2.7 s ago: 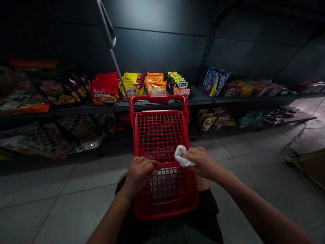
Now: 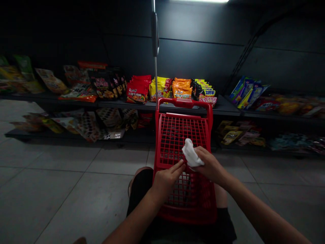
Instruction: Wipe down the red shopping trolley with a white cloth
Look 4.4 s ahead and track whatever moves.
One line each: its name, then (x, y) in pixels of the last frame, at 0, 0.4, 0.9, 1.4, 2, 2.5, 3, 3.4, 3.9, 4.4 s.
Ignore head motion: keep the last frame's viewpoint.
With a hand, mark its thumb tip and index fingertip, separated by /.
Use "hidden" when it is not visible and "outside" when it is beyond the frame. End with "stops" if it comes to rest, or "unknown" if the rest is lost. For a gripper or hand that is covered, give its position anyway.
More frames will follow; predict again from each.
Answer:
white cloth: (191, 153) (156, 138) (151, 162) (151, 160) (159, 138) (168, 124) (185, 124) (182, 127) (190, 161) (198, 149)
left hand: (175, 176)/(187, 165) (174, 175)/(186, 167) (176, 174)/(185, 167) (175, 173)/(184, 167) (175, 172)/(185, 167) (173, 172)/(185, 166) (171, 173)/(184, 167) (170, 173)/(183, 166) (175, 177)/(184, 172) (176, 165)/(181, 161)
right hand: (190, 164)/(185, 155) (163, 143)/(158, 138) (156, 162)/(152, 160) (159, 162)/(153, 160) (160, 142)/(157, 139) (167, 125)/(165, 123) (187, 131)/(184, 129) (184, 133)/(181, 129) (191, 158)/(190, 159) (204, 148)/(202, 150)

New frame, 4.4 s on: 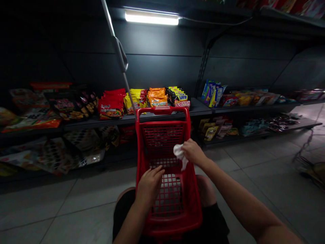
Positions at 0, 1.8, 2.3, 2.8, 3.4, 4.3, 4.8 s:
red shopping trolley: (166, 166) (176, 169) (176, 169) (172, 167) (167, 164) (180, 176) (185, 168)
white cloth: (180, 154) (217, 171) (205, 175) (184, 182) (184, 180) (176, 208) (170, 212)
left hand: (159, 176)/(165, 171) (167, 188)/(168, 187) (168, 193)/(168, 190) unknown
right hand: (185, 151)/(183, 153) (222, 170)/(222, 165) (207, 178)/(207, 170) (190, 187)/(196, 176) (191, 187)/(198, 174) (175, 222)/(174, 209) (171, 217)/(179, 199)

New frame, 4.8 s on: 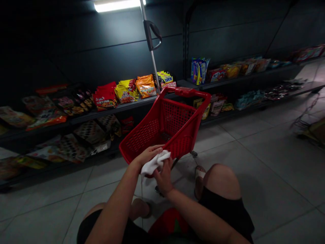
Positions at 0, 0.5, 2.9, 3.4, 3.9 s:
white cloth: (155, 163) (164, 158) (168, 163) (176, 151) (179, 146)
right hand: (156, 166)/(161, 154) (166, 161)/(166, 152) (163, 171)/(170, 160) (176, 155)/(174, 150) (180, 147)/(179, 143)

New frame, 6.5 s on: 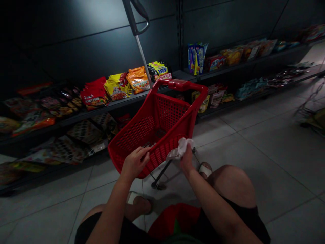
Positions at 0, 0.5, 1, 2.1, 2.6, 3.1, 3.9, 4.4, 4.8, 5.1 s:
red shopping trolley: (155, 127) (152, 130) (148, 133) (147, 137) (148, 134) (148, 132) (148, 130) (149, 129) (148, 129) (144, 134)
white cloth: hidden (192, 124) hidden (182, 108) (181, 140) (189, 141) hidden hidden (147, 134) (173, 121)
left hand: (148, 154)/(151, 149) (145, 155)/(150, 150) (131, 149)/(138, 145) (127, 151)/(135, 148) (157, 138)/(158, 138) (152, 139)/(153, 138) (150, 139)/(151, 137) (149, 139)/(150, 137) (148, 142)/(148, 144) (145, 145)/(148, 143)

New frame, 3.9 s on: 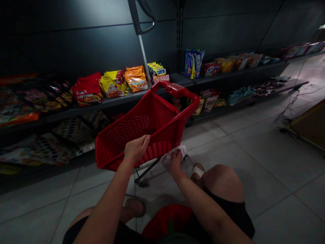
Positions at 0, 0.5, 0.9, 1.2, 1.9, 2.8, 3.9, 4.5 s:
red shopping trolley: (146, 129) (148, 128) (146, 129) (143, 133) (134, 141) (137, 141) (126, 146) (125, 146)
white cloth: hidden hidden (145, 133) (173, 121) (178, 133) (177, 109) (151, 121) (149, 124)
left hand: (148, 138)/(149, 137) (147, 138)/(148, 136) (146, 142)/(145, 144) (144, 144)/(146, 143) unknown

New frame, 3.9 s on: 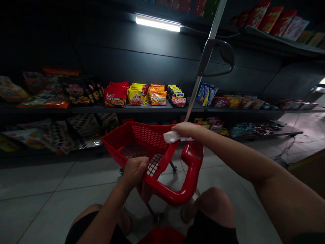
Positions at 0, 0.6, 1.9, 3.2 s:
red shopping trolley: (155, 155) (155, 154) (159, 142) (167, 146)
white cloth: (174, 137) (172, 139) (140, 177) (191, 165)
left hand: (146, 159)/(143, 170) (147, 159)/(143, 171) (148, 148)/(147, 144) (175, 158)/(176, 144)
right hand: (179, 138)/(173, 137) (178, 141)/(172, 141) (162, 189)/(154, 189) (195, 166)/(192, 153)

